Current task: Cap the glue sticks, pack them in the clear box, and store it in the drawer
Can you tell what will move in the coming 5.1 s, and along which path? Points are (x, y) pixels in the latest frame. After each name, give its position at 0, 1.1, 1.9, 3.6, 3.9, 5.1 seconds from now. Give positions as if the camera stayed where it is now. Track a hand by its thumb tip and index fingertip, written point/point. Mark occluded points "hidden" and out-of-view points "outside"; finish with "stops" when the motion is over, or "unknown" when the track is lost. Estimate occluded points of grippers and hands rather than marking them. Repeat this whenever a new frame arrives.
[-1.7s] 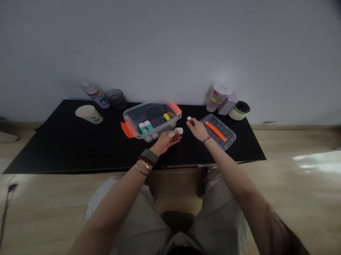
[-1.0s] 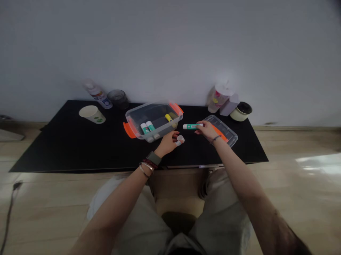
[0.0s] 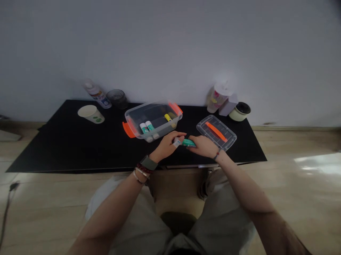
clear plastic box with orange latches: (153, 121) (153, 121) (153, 121) (156, 121) (155, 122) (182, 129)
clear lid with orange handle: (216, 132) (216, 132) (216, 132) (216, 132) (216, 132) (198, 113)
green and white glue stick: (188, 143) (176, 140) (173, 140) hidden (154, 126) (154, 126)
white glue stick cap: (180, 140) (169, 135) (167, 134) hidden (151, 121) (151, 121)
left hand: (184, 137)/(187, 136) (174, 126)/(174, 125) (172, 123)/(173, 125) (138, 130)/(134, 122) (137, 129)/(134, 119) (162, 127)/(159, 117)
right hand: (188, 148)/(188, 143) (177, 146)/(180, 140) (170, 151)/(176, 152) unknown

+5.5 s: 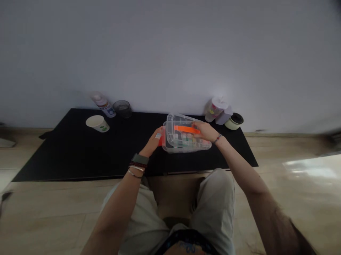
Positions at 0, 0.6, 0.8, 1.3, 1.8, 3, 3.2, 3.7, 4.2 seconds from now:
left hand: (161, 129)/(164, 127) (162, 130)/(164, 128) (165, 134)/(160, 125) (166, 134)/(164, 126) (166, 134)/(165, 125) (166, 134)/(157, 124) (165, 134)/(160, 130) (168, 134)/(161, 125) (167, 134)/(160, 124)
right hand: (191, 135)/(191, 130) (187, 138)/(187, 131) (187, 138)/(186, 132) (186, 131)/(187, 120) (192, 127)/(195, 118) (203, 133)/(203, 127) (203, 133)/(204, 127) (200, 134)/(202, 125) (200, 134)/(202, 125)

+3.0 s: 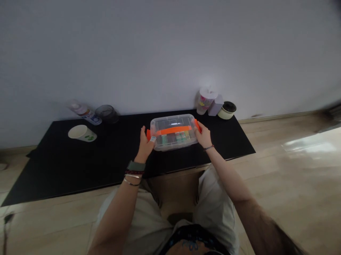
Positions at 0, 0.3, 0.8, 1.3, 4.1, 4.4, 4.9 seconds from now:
white cabinet drawer: hidden hidden hidden hidden (208, 180) (205, 184) (204, 189)
left hand: (156, 134)/(145, 125) (155, 135)/(149, 131) (157, 134)/(149, 125) (157, 134)/(148, 124) (180, 200)/(183, 195) (180, 206)/(183, 200) (181, 214)/(185, 208)
right hand: (194, 128)/(194, 121) (195, 127)/(195, 121) (191, 129)/(193, 119) (191, 129)/(193, 119) (187, 180)/(186, 176) (185, 129)/(180, 124) (176, 132)/(175, 126)

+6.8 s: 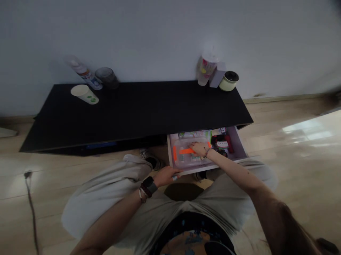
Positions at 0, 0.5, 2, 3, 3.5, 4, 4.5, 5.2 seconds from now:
white cabinet drawer: (207, 154) (207, 153) (204, 137) (207, 133) (203, 134) (204, 128) stops
left hand: (179, 177)/(182, 172) (178, 179)/(182, 172) (173, 144)/(174, 131) (170, 135)/(173, 127) (171, 136)/(175, 127) (138, 74)/(137, 63) (147, 94)/(144, 83) (174, 118)/(183, 121)
right hand: (194, 155)/(191, 149) (192, 156)/(189, 152) (194, 141)/(192, 129) (193, 132)/(191, 126) (192, 135)/(190, 131) (199, 76)/(199, 61) (189, 93)/(191, 82) unknown

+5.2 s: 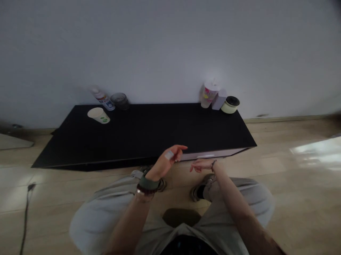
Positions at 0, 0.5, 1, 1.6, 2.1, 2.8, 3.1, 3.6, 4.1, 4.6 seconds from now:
clear plastic box with orange latches: hidden hidden (189, 159) (191, 168) (196, 173) (212, 157) (198, 144) (177, 130) stops
clear lid with orange handle: hidden hidden (189, 157) (190, 166) (196, 168) (215, 148) (198, 133) (177, 124) stops
white cabinet drawer: (207, 155) (206, 159) (206, 161) (203, 161) stops

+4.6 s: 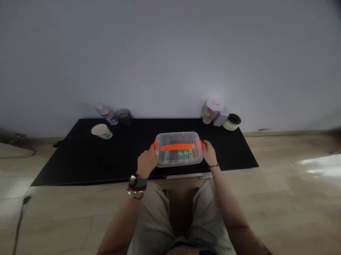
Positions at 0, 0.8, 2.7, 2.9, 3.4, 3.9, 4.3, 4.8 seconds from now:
clear plastic box with orange latches: (179, 151) (180, 152) (165, 144) (156, 139) (153, 137) stops
clear lid with orange handle: (179, 147) (180, 148) (209, 143) stops
green and white glue stick: hidden hidden (174, 143) (191, 120) (177, 161) (173, 179) (179, 150) (175, 154)
white glue stick cap: hidden hidden (169, 135) (202, 115) (179, 150) (185, 146) (188, 144) (191, 141)
left hand: (154, 153)/(153, 146) (156, 151)/(158, 154) (148, 157)/(151, 153) (141, 152)/(144, 149) (178, 165)/(173, 155) (178, 172)/(176, 180) (177, 154)/(175, 153) (173, 154)/(173, 147)
right hand: (205, 144)/(202, 141) (178, 149)/(180, 145) (170, 140)/(171, 135) (194, 116)/(194, 113) (173, 151)/(178, 152) unknown

